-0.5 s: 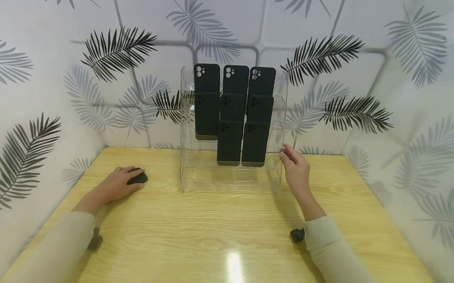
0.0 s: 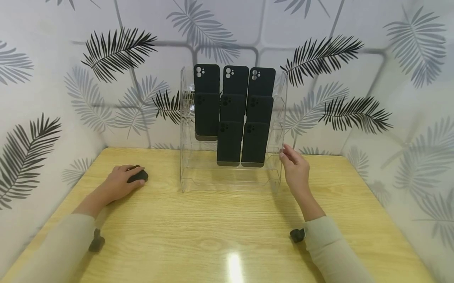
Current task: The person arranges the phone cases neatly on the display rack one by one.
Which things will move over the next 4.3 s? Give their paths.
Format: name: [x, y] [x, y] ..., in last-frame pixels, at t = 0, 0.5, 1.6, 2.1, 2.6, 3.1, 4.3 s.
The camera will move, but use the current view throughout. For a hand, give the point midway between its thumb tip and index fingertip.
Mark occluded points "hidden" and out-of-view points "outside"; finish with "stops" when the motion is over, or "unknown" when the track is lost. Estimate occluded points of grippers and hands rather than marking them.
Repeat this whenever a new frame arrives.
black phone case: [126, 182] [137, 175] [177, 152] [193, 137] [201, 130] [204, 139] [206, 142]
left hand: [153, 171] [158, 159] [188, 134] [203, 119] [207, 112] [209, 120] [211, 124]

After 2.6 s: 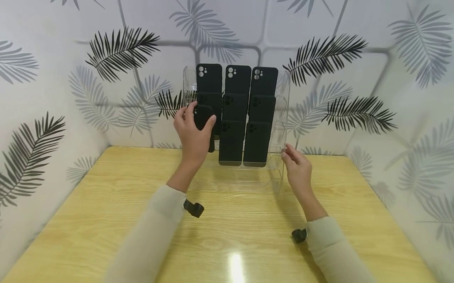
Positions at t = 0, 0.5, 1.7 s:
black phone case: [204, 129] [205, 138] [208, 142]
left hand: [209, 112] [211, 120] [213, 123]

